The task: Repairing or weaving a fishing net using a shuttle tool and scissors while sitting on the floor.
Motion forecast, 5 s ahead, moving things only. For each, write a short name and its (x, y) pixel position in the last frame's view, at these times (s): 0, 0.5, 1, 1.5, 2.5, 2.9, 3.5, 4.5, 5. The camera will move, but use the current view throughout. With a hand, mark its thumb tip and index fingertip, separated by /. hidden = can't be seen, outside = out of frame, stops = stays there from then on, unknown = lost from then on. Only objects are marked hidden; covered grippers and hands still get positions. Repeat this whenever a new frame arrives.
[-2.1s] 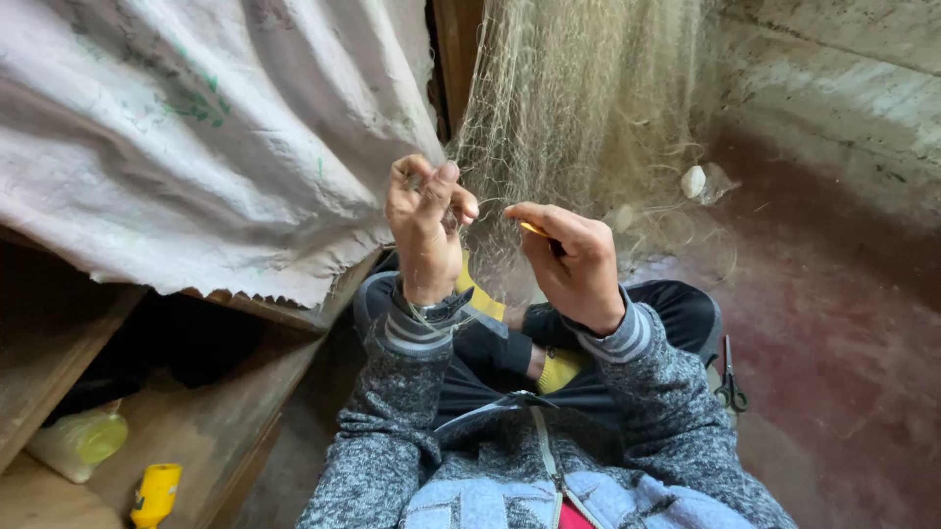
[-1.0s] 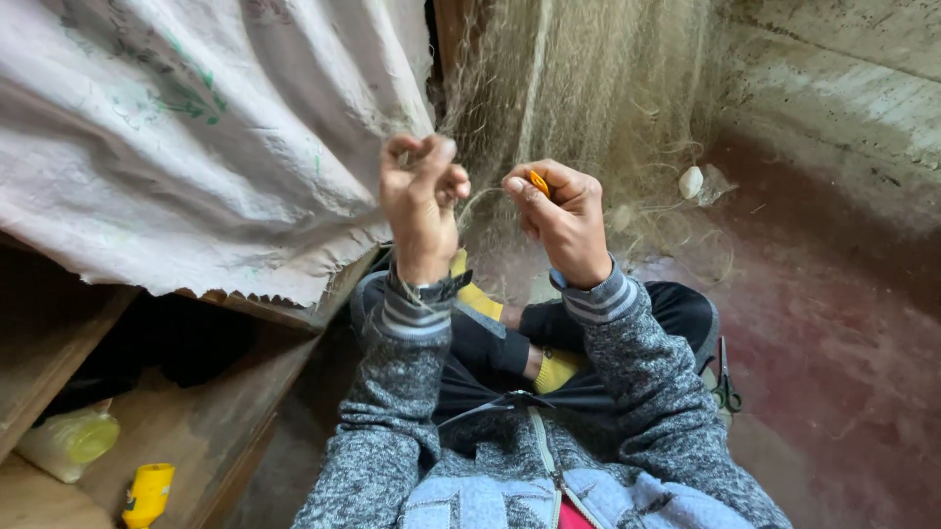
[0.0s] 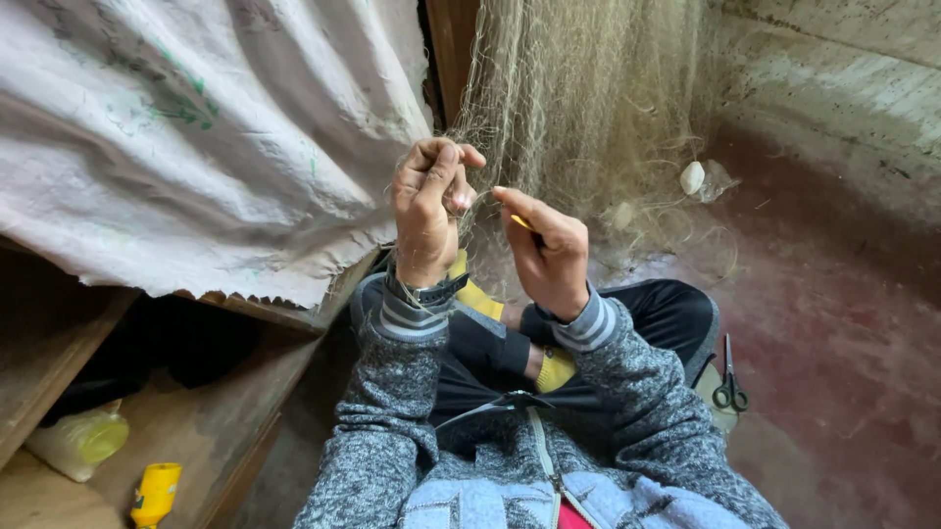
orange netting shuttle: (523, 223) (514, 235) (555, 239) (520, 215) (464, 142) (458, 166) (567, 141) (520, 158) (508, 148)
beige fishing net: (573, 118) (572, 119) (575, 118) (569, 121) (545, 93) (556, 103) (544, 94) (555, 104) (552, 106)
left hand: (448, 146)/(458, 153) (449, 156)/(457, 165) (449, 158)/(458, 158) (464, 164)/(464, 152) (418, 149)/(423, 155) (437, 151)/(443, 152) (427, 150)/(437, 162) (436, 156)/(449, 143) (433, 159)/(447, 146)
right hand: (509, 214)/(495, 192) (508, 231)/(492, 197) (538, 220)/(538, 189) (525, 228)/(497, 218) (469, 135)/(454, 132) (457, 152)/(457, 150) (543, 141)/(533, 139) (509, 160)/(487, 145) (507, 151)/(470, 112)

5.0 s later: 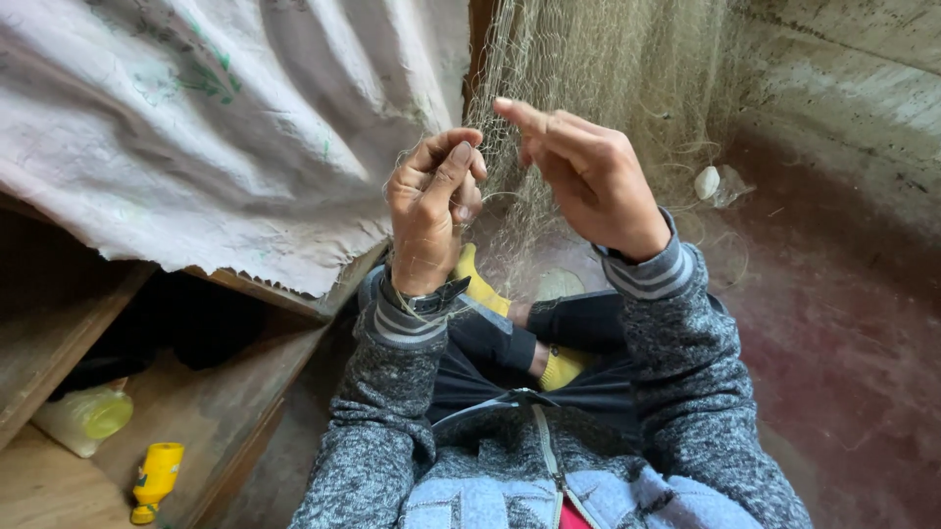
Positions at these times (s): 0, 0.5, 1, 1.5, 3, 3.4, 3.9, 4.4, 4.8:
orange netting shuttle: (542, 141) (531, 130) (554, 197) (576, 226) (577, 151) (499, 178) (489, 118) (518, 126) (494, 138)
beige fishing net: (588, 100) (586, 84) (588, 113) (606, 115) (608, 95) (591, 94) (604, 82) (590, 76) (592, 93)
left hand: (464, 149)/(477, 137) (464, 150)/(473, 145) (464, 143)/(477, 128) (505, 126)/(509, 126) (459, 139)/(463, 140) (445, 130)/(449, 131) (442, 126)/(447, 132) (448, 128)/(449, 130) (467, 139)/(465, 130)
right hand: (541, 144)/(509, 101) (522, 124)/(515, 127) (512, 183)/(507, 170) (534, 195)/(512, 192) (581, 149)/(514, 115) (515, 166)/(483, 145) (509, 104)/(493, 104) (501, 118)/(494, 117) (480, 147)/(473, 123)

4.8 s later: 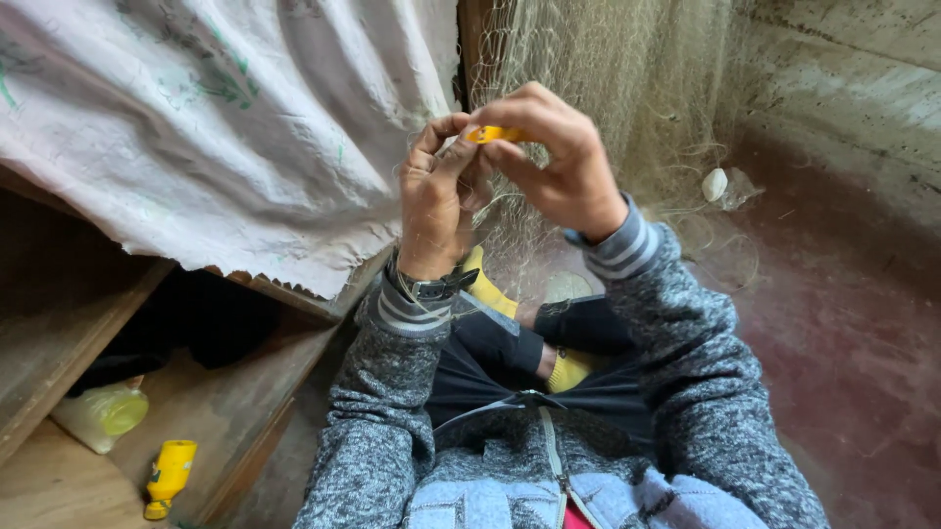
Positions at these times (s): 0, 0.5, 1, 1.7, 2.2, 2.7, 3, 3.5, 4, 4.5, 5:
orange netting shuttle: (500, 134) (601, 128) (553, 154) (563, 200) (588, 167) (589, 163) (586, 171) (581, 167) (584, 174) (585, 178) (626, 185)
beige fishing net: (595, 91) (590, 85) (593, 107) (617, 107) (606, 102) (589, 95) (580, 101) (581, 107) (588, 106) stops
left hand: (474, 137)/(472, 128) (473, 131)/(479, 130) (471, 132)/(481, 119) (500, 128)/(511, 125) (408, 131)/(459, 126) (402, 134)/(449, 156) (431, 138)/(438, 159) (466, 142)/(452, 132) (482, 150)/(490, 145) (466, 154)/(473, 168) (470, 163)/(477, 174)
right hand: (486, 143)/(479, 120) (627, 121)/(630, 101) (515, 159)/(503, 150) (534, 195)/(514, 182) (549, 158)/(553, 152) (549, 152)/(557, 143) (548, 160)/(554, 146) (543, 154)/(551, 138) (544, 159)/(554, 141) (546, 163)/(554, 141) (633, 178)/(629, 182)

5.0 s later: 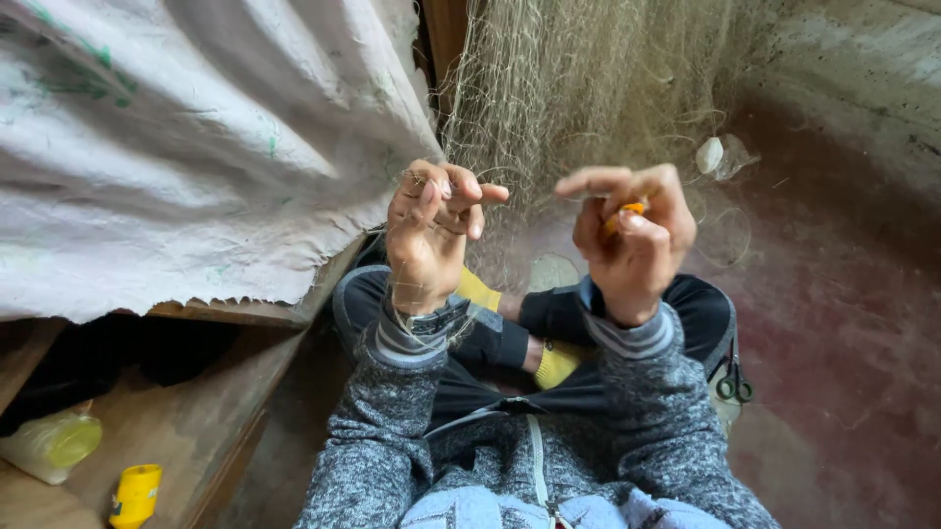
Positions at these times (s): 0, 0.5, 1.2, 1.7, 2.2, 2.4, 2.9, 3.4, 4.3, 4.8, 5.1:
orange netting shuttle: (622, 216) (556, 180) (503, 288) (493, 178) (501, 195) (482, 197) (471, 196) (469, 180) (466, 150) (482, 147) (465, 149)
beige fishing net: (581, 109) (575, 105) (571, 114) (565, 115) (575, 115) (575, 117) (576, 93) (493, 166) (488, 219) (497, 184) (487, 193)
left hand: (428, 184)/(438, 197) (422, 197)/(436, 208) (443, 197)/(440, 197) (423, 209)/(431, 208) (433, 208)/(440, 209) (446, 210)/(446, 208) (464, 202)/(444, 147) (437, 179)/(447, 170) (464, 186)/(467, 182) (425, 169)/(438, 168) (424, 169)/(433, 170)
right hand: (632, 210)/(625, 211) (553, 187)/(538, 168) (486, 288)/(474, 289) (507, 173)/(493, 173) (505, 190)/(506, 172) (472, 204)/(469, 187) (482, 179)/(487, 167) (520, 127)/(481, 152) (483, 144)/(474, 133) (496, 127)/(487, 134) (475, 133)/(474, 136)

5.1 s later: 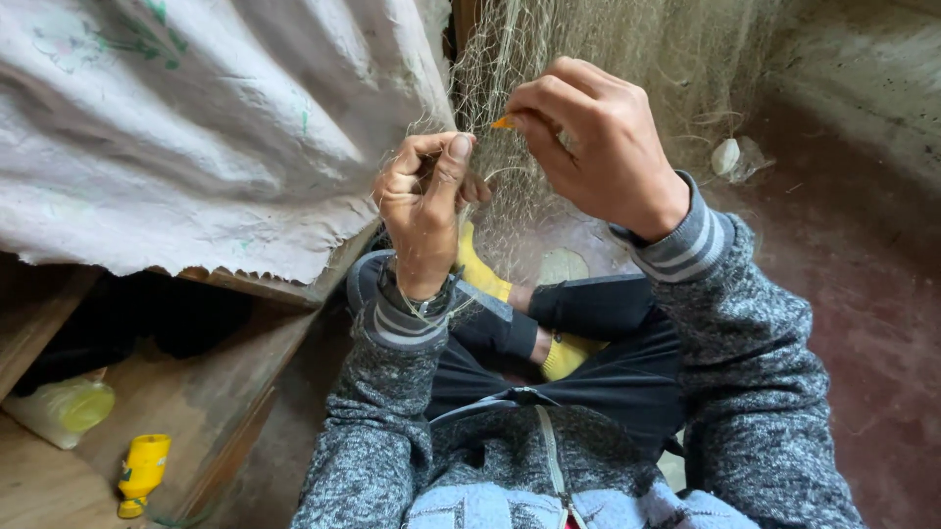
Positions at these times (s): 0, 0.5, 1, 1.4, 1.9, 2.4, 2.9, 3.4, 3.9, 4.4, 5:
orange netting shuttle: (504, 122) (529, 119) (517, 203) (502, 126) (504, 130) (497, 124) (500, 123) (515, 120) (524, 125) (480, 167) (565, 162)
beige fishing net: (522, 169) (518, 166) (571, 98) (509, 168) (514, 169) (515, 170) (514, 171) (513, 169) (515, 172) (607, 116) (591, 116)
right hand: (515, 106)/(514, 111) (524, 110)/(517, 117) (529, 193)/(523, 199) (519, 116)/(513, 117) (516, 117)/(511, 119) (511, 109)/(506, 111) (513, 110)/(508, 112) (510, 110)/(506, 113) (503, 121)/(498, 123) (484, 155)/(491, 151) (540, 167)/(536, 153)

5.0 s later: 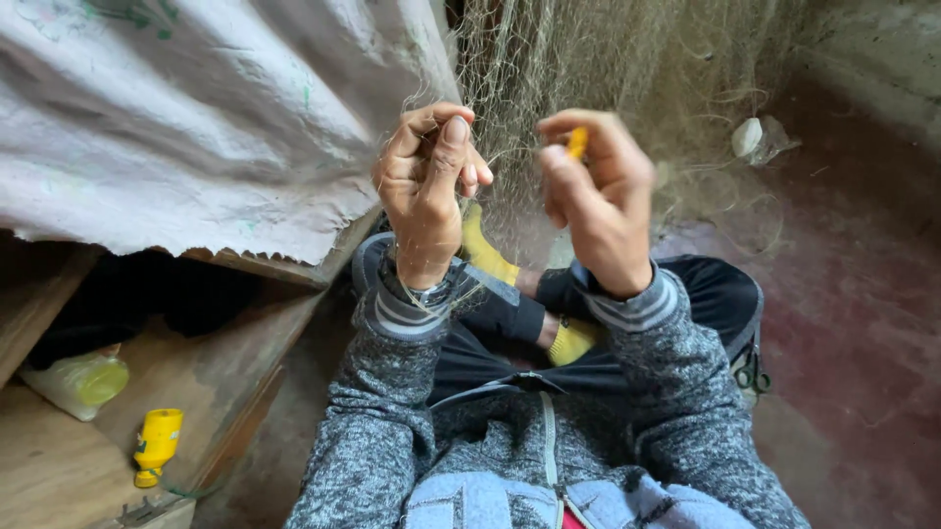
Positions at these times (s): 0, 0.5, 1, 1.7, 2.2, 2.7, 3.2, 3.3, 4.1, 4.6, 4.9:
orange netting shuttle: (576, 143) (560, 153) (573, 111) (510, 139) (582, 112) (603, 112) (614, 117) (619, 117) (618, 143) (592, 135) (565, 132)
beige fishing net: (606, 91) (592, 95) (595, 69) (622, 75) (647, 72) (658, 70) (637, 67) (639, 65) (641, 73) stops
left hand: (454, 126)/(470, 121) (462, 130)/(472, 119) (479, 133)/(483, 114) (464, 136)/(468, 131) (476, 128)/(480, 128) (478, 132)/(464, 97) (473, 127)/(481, 132) (468, 130)/(478, 143) (492, 123)/(500, 124) (490, 129)/(498, 134) (491, 133)/(501, 133)
right hand: (549, 147)/(545, 132) (527, 159)/(517, 154) (538, 128)/(518, 120) (548, 128)/(515, 128) (523, 111)/(529, 53) (560, 107)/(558, 52) (545, 99)/(546, 120) (550, 98)/(550, 116) (557, 113)/(559, 127) (586, 117)/(574, 119) (567, 124)/(560, 121)

